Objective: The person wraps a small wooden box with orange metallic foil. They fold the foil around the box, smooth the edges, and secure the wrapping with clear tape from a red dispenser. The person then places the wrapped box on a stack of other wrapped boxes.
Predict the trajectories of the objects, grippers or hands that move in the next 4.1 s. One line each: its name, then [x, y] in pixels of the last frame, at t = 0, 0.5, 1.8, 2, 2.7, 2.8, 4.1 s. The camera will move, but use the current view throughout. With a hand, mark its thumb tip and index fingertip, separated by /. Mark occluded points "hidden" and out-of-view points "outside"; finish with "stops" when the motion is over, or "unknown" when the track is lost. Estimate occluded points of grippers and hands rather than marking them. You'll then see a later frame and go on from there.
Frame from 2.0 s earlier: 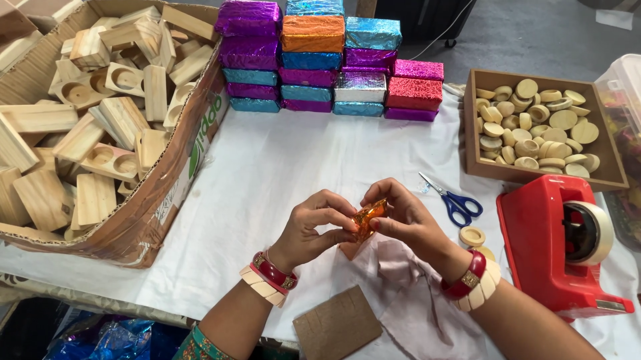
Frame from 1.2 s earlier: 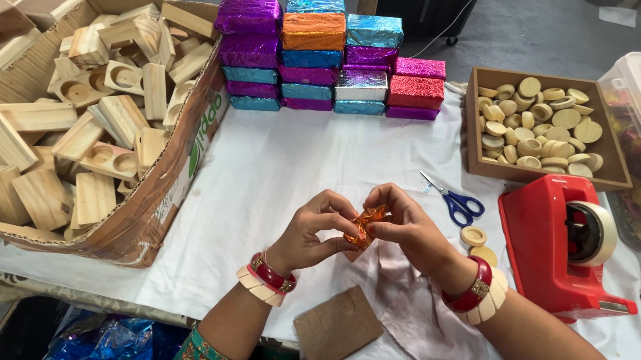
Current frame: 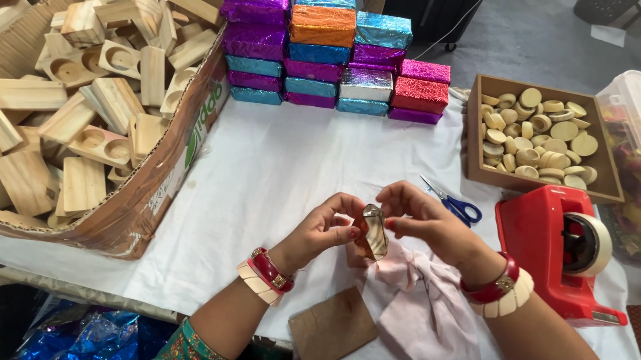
left hand: [356, 230]/[364, 211] [360, 233]/[368, 217] [368, 240]/[363, 217] [367, 236]/[365, 218] [368, 232]/[366, 216] [360, 227]/[366, 214] [356, 226]/[358, 205]
right hand: [390, 219]/[379, 201] [382, 226]/[370, 204] [379, 229]/[366, 204] [380, 231]/[368, 199] [377, 231]/[371, 213] [381, 231]/[373, 215] [370, 244]/[364, 206]

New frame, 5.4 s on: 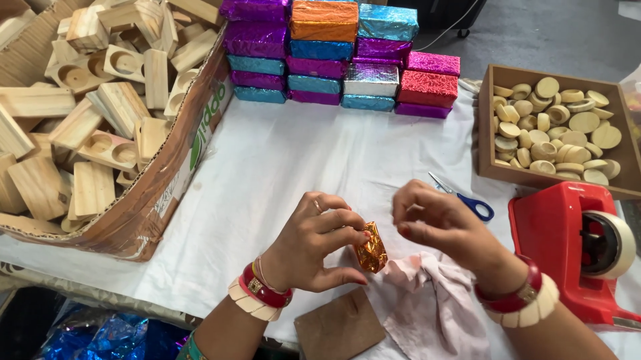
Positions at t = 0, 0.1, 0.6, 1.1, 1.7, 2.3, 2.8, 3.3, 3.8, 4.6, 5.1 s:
small box wrapped in orange foil: [369, 248] [365, 250] [364, 250] [361, 245] [363, 243] [373, 248] [376, 245] [384, 240] [383, 242] [358, 222] [322, 218]
left hand: [369, 285]/[361, 242] [368, 286]/[359, 241] [367, 277]/[359, 244] [368, 274]/[359, 238] [372, 277]/[359, 241] [374, 284]/[363, 251] [381, 285]/[367, 233] [382, 273]/[384, 250] [387, 269]/[382, 247] [338, 213]/[331, 193] [297, 206]/[296, 189]
right hand: [403, 236]/[400, 224] [401, 263]/[397, 247] [378, 282]/[369, 260] [381, 278]/[378, 241] [382, 247]/[377, 237] [384, 247]/[377, 217] [385, 237]/[379, 218] [391, 229]/[382, 217] [508, 232]/[504, 174] outside unknown

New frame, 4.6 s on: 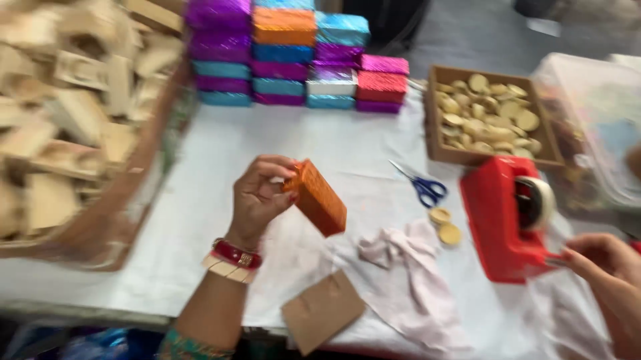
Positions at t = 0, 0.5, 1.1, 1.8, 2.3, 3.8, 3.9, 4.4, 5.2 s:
small box wrapped in orange foil: [319, 197] [285, 197] [319, 179] [333, 179] [334, 175] [340, 178] [343, 183] stops
strip of clear tape: hidden hidden [557, 236] [573, 263] [561, 260] [364, 179] [371, 173] [360, 178] [359, 187]
left hand: [299, 190]/[292, 172] [260, 186]/[258, 170] [331, 188]/[321, 172] [349, 193]/[343, 177] [346, 192]/[344, 173] [356, 206]/[366, 196] [356, 207]/[367, 197] [350, 200]/[361, 190] [351, 202]/[355, 196]

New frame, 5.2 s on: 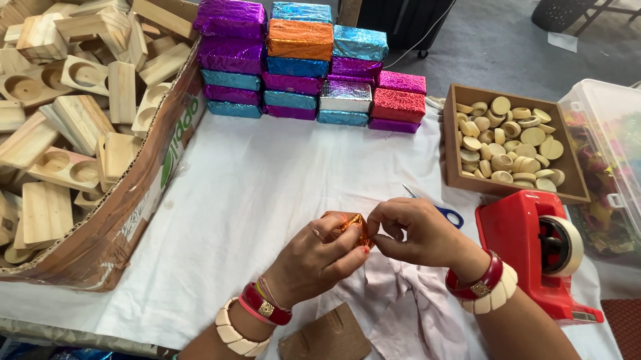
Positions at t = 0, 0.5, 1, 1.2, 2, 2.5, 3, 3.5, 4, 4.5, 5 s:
small box wrapped in orange foil: [352, 229] [350, 231] [359, 233] [360, 234] [351, 233] [348, 230] [349, 232] [351, 234] [350, 241] [345, 228] [341, 222]
left hand: [359, 249]/[364, 248] [362, 254]/[367, 257] [376, 274]/[367, 237] [366, 262]/[363, 235] [352, 240]/[346, 220] [346, 235]/[337, 211] [353, 237]/[340, 215] [350, 237]/[344, 217] [346, 237]/[336, 214] [341, 228]/[330, 196] [354, 254]/[332, 190]
right hand: [377, 240]/[373, 232] [370, 243]/[378, 232] [371, 242]/[376, 223] [369, 236]/[378, 220] [361, 240]/[367, 202] [383, 239]/[369, 194] [361, 239]/[347, 186] [369, 251]/[348, 182] [355, 244]/[363, 173] [353, 230]/[344, 186] [361, 244]/[345, 186]

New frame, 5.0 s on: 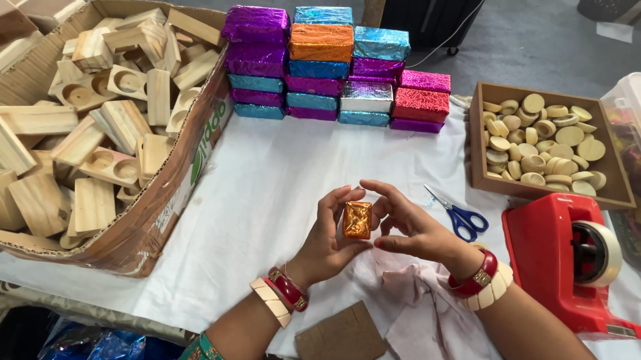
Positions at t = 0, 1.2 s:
small box wrapped in orange foil: [358, 220] [343, 201]
left hand: [370, 251]/[349, 189] [323, 198]/[301, 176]
right hand: [377, 242]/[362, 185] [356, 227]/[364, 187]

